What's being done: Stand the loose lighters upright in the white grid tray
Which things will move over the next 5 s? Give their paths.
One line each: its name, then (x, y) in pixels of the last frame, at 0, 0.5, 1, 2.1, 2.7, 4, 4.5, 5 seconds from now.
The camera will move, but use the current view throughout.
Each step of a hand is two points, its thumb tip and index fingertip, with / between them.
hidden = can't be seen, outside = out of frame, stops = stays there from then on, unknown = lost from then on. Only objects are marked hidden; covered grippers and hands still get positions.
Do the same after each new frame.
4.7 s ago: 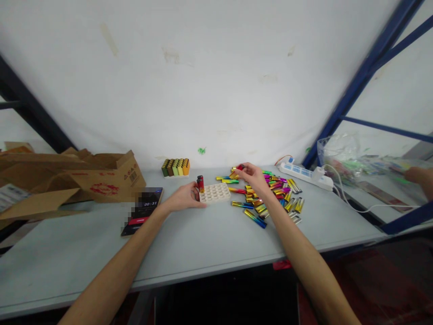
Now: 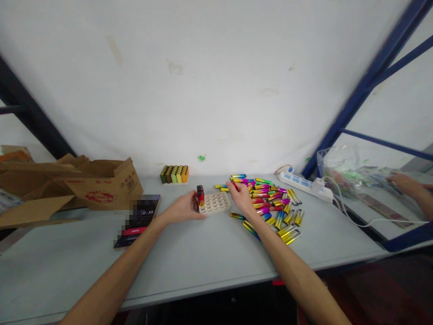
red and gold lighter: (233, 186) (226, 188) (206, 201) (200, 203) (201, 202) (205, 202) stops
magenta and gold lighter: hidden hidden hidden hidden (246, 182) hidden (224, 192) (211, 201)
right hand: (226, 182)/(234, 194) (224, 183)/(222, 186) (209, 199)/(207, 200) (239, 184)/(234, 183) (240, 181)/(239, 179) unknown

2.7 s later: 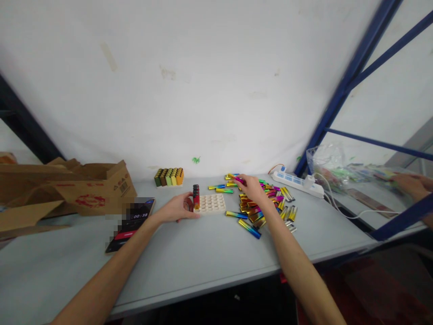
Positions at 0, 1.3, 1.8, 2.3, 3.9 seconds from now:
magenta and gold lighter: (240, 181) hidden (219, 191) (206, 200) (202, 205)

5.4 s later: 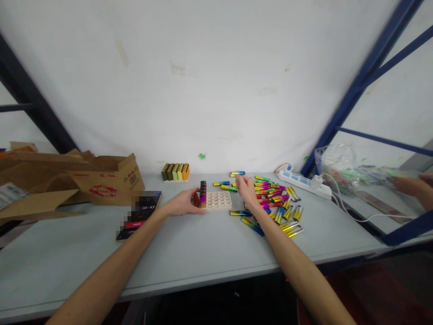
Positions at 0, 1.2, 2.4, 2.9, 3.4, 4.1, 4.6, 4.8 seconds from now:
pink and gold lighter: (239, 184) (215, 190) (211, 190) stops
magenta and gold lighter: hidden hidden hidden (251, 183) (241, 176) (235, 182) (242, 179) (233, 180)
right hand: (235, 173)/(239, 185) (214, 189)/(214, 186) (223, 184)/(220, 181) (248, 184)/(252, 179) (241, 175)/(242, 175) (230, 178)/(236, 188) (235, 175)/(238, 183) (228, 180)/(227, 180)

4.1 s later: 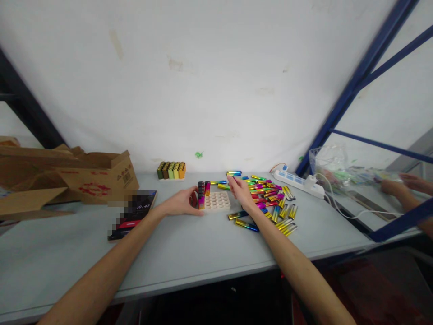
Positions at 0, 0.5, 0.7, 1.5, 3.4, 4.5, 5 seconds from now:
magenta and gold lighter: (232, 181) (239, 179) (230, 179) (210, 192) stops
red and gold lighter: hidden hidden hidden hidden (257, 187) (229, 181) (231, 185)
right hand: (227, 177)/(233, 187) (232, 174)/(235, 182) (225, 180)/(224, 179) (207, 191)/(209, 187) (257, 190)/(257, 191) (227, 172)/(230, 187) (229, 175)/(231, 189)

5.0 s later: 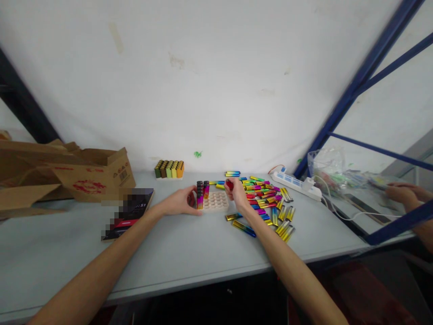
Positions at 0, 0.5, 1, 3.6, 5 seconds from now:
red and gold lighter: (229, 186) (225, 185) (211, 192) (205, 194) (206, 194)
red and gold lighter: hidden hidden hidden (246, 195) (226, 188)
right hand: (228, 176)/(229, 190) (229, 173)/(218, 186) (210, 191)/(210, 187) (250, 198)/(248, 197) (223, 178)/(225, 192)

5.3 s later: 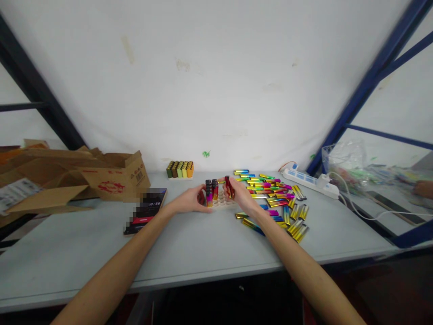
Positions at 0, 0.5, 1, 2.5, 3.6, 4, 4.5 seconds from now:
red and gold lighter: (229, 186) (219, 193) (216, 196) stops
red and gold lighter: hidden hidden hidden (261, 194) (240, 173) (232, 181) (238, 186)
right hand: (228, 177)/(220, 184) (218, 190)/(220, 188) (214, 197)/(216, 192) (261, 195)/(257, 195) (236, 171)/(235, 173) (231, 178)/(229, 179) (238, 173)/(239, 190)

